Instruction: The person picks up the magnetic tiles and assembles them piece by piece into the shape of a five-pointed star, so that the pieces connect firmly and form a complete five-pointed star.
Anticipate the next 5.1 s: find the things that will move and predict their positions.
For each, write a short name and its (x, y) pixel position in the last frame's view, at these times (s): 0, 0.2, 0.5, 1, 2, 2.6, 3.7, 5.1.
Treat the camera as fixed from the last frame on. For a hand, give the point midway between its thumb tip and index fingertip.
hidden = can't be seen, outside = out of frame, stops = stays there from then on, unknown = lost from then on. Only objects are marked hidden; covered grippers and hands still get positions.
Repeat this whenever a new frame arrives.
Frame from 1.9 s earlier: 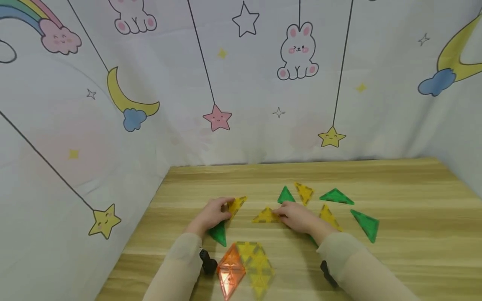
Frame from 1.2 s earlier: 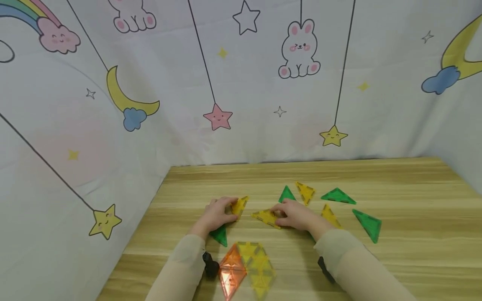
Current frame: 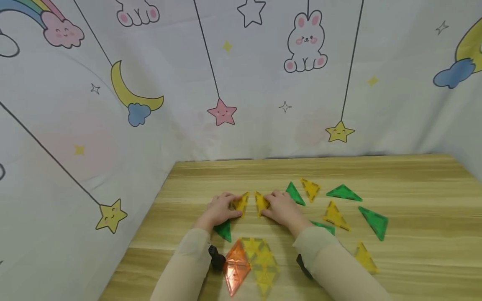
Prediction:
yellow triangular magnetic tile: (242, 203) (241, 204) (242, 203) (243, 203) (241, 198) (234, 192) stops
yellow triangular magnetic tile: (261, 202) (259, 203) (256, 203) (252, 203) (250, 198) (244, 193) stops
green triangular magnetic tile: (224, 231) (224, 231) (224, 231) (224, 231) (224, 231) (224, 231) (228, 227) (249, 217)
green triangular magnetic tile: (294, 194) (294, 194) (294, 194) (294, 194) (286, 196) (287, 198) (283, 204) (280, 209)
left hand: (238, 203) (238, 203) (239, 203) (240, 203) (238, 200) (228, 195) (225, 222) (247, 212)
right hand: (258, 203) (255, 203) (252, 203) (249, 204) (274, 194) (279, 204) (276, 211) (276, 210)

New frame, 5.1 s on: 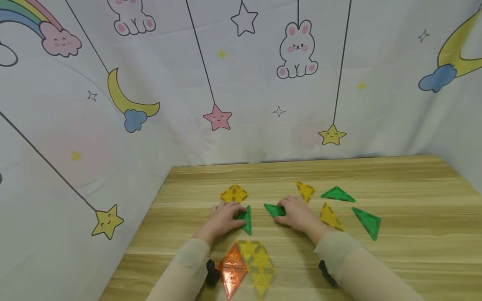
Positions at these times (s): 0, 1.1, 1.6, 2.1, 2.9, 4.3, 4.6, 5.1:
green triangular magnetic tile: (275, 211) (278, 218) (269, 218) (263, 219) (264, 218) (257, 220) stops
yellow triangular magnetic tile: (305, 191) (305, 191) (305, 191) (305, 191) (305, 191) (294, 197) (293, 198) (289, 203)
left hand: (243, 215) (247, 216) (249, 215) (250, 215) (249, 216) (247, 213) (254, 206) (267, 204)
right hand: (271, 212) (276, 212) (265, 212) (259, 213) (260, 213) (291, 203) stops

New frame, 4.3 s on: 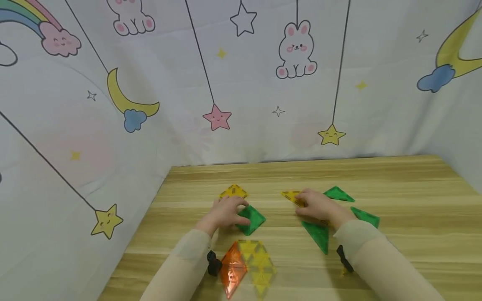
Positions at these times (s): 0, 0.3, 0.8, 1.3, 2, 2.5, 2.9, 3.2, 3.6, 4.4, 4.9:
yellow triangular magnetic tile: (293, 196) (292, 198) (288, 202) (285, 205) (281, 204) (279, 204) (273, 201) stops
yellow triangular magnetic tile: (326, 215) (326, 215) (326, 215) (326, 215) (326, 215) (327, 214) (309, 206) (301, 204) (298, 203) stops
left hand: (246, 212) (253, 205) (267, 204) (270, 210) (272, 204) (271, 199) (266, 201) stops
right hand: (290, 202) (292, 201) (291, 203) (290, 204) (298, 203) (320, 213) (305, 203) (297, 202) (291, 202) stops

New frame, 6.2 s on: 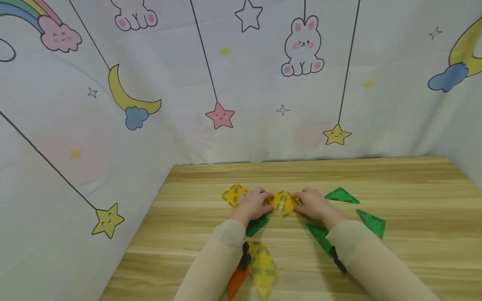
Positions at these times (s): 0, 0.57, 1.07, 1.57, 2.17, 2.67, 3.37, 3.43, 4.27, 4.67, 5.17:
yellow triangular magnetic tile: (288, 202) (285, 201) (283, 196) stops
green triangular magnetic tile: (320, 236) (320, 236) (320, 236) (320, 236) (325, 238) (326, 240) (301, 223) (301, 222) (303, 212) (301, 213) (298, 215)
green triangular magnetic tile: (341, 196) (341, 196) (341, 196) (339, 195) (335, 197) (334, 200) (333, 215) (332, 218) (333, 228) (330, 224) (329, 222)
left hand: (270, 201) (270, 202) (265, 197) (284, 203) (311, 225) (318, 236) (294, 220) (294, 220) (296, 216) (295, 220) (290, 211)
right hand: (287, 201) (286, 199) (289, 192) (339, 191) (335, 198) (333, 199) (328, 212) (327, 215) (326, 224) (325, 219) (323, 220)

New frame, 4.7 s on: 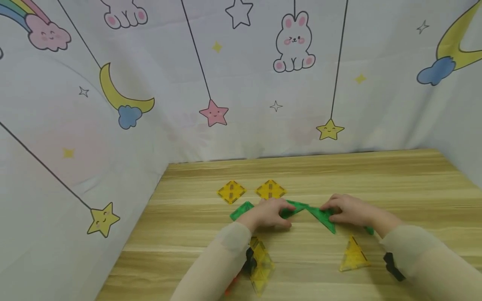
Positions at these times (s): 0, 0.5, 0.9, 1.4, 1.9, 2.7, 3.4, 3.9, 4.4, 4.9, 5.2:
green triangular magnetic tile: (322, 217) (322, 215) (315, 213) (306, 209) stops
green triangular magnetic tile: (370, 230) (370, 230) (370, 230) (370, 230) (370, 230) (364, 217) (360, 222) (355, 221) (356, 219) (353, 217) (350, 214)
left hand: (289, 215) (284, 207) (284, 210) (286, 210) (285, 209) (281, 204) (325, 229) (340, 247) (342, 245) (340, 246) (338, 247)
right hand: (318, 214) (316, 214) (310, 212) (299, 209) (300, 210) (347, 212) (346, 218) (338, 218) (336, 217) (332, 214) (330, 214)

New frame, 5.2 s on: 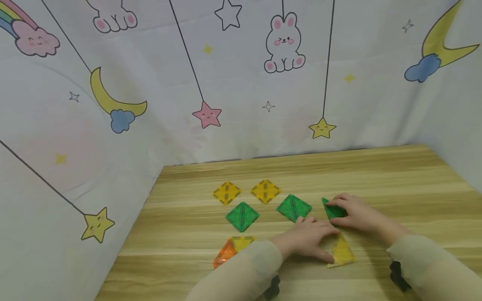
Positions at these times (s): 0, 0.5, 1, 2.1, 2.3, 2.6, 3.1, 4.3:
green triangular magnetic tile: (236, 217) (236, 217) (236, 217) (236, 217) (236, 217) (236, 217) (236, 217) (218, 219)
green triangular magnetic tile: (249, 217) (249, 217) (249, 217) (249, 217) (249, 217) (249, 217) (249, 217) (225, 220)
green triangular magnetic tile: (334, 212) (341, 220) (343, 228) (341, 233) (336, 235) (336, 235) (341, 236) (344, 220)
yellow triangular magnetic tile: (342, 253) (335, 249) (329, 247) (325, 240) (323, 240) (322, 240) (327, 239) (332, 225)
left hand: (332, 243) (320, 229) (314, 220) (315, 231) (315, 230) (314, 230) (268, 219) (223, 218)
right hand: (323, 212) (329, 220) (332, 227) (328, 230) (324, 232) (322, 233) (328, 233) (329, 215)

